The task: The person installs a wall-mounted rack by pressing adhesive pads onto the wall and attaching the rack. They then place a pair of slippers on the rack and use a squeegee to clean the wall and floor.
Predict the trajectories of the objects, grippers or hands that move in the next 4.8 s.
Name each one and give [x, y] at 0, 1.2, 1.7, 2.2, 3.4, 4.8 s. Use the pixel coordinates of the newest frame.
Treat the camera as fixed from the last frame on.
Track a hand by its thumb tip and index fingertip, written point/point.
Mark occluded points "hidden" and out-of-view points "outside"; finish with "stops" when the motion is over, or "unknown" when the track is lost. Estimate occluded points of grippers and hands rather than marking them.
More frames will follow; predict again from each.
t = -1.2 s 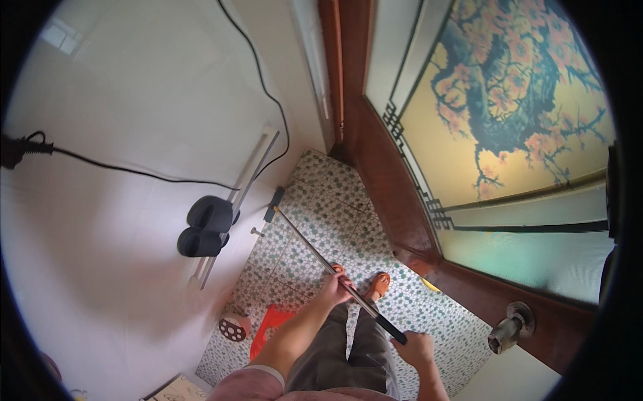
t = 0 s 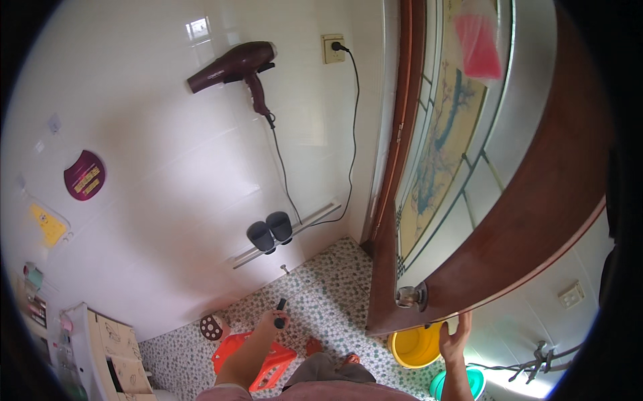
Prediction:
long-handled floor brush: [280, 315] [244, 353] [265, 354] outside hidden hidden
wooden door with decorated glass panel: [467, 180] [303, 122] [296, 163] [275, 201] hidden hidden
left hand: [276, 310]/[274, 312] [242, 343]/[240, 342] [260, 344]/[260, 349] [281, 395]/[284, 397] unknown
right hand: [448, 326]/[457, 304] [265, 239]/[262, 222] [251, 215]/[250, 199] [263, 248]/[264, 232] unknown

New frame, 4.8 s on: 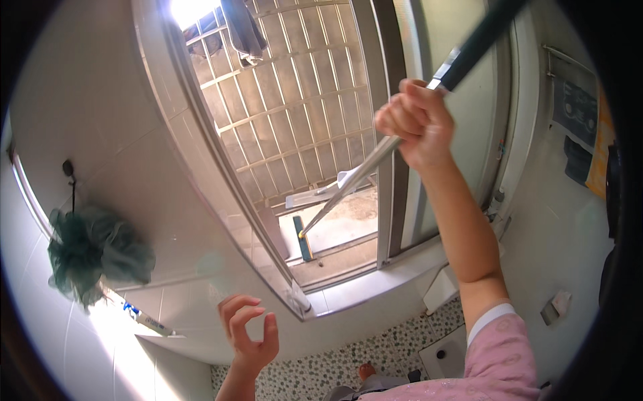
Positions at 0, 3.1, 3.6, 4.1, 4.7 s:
long-handled floor brush: [377, 157] [418, 178] [369, 192] stops
sliding mesh window screen: [387, 90] [387, 90] [387, 90] [340, 151] [318, 155]
left hand: [270, 316]/[260, 312] [234, 286]/[230, 275] [241, 244]/[242, 242] [232, 230]/[236, 221] [227, 237]/[226, 223]
right hand: [414, 80]/[429, 118] [377, 188]/[385, 189] [391, 230]/[389, 229] [384, 240]/[380, 236] [300, 270]/[300, 268]

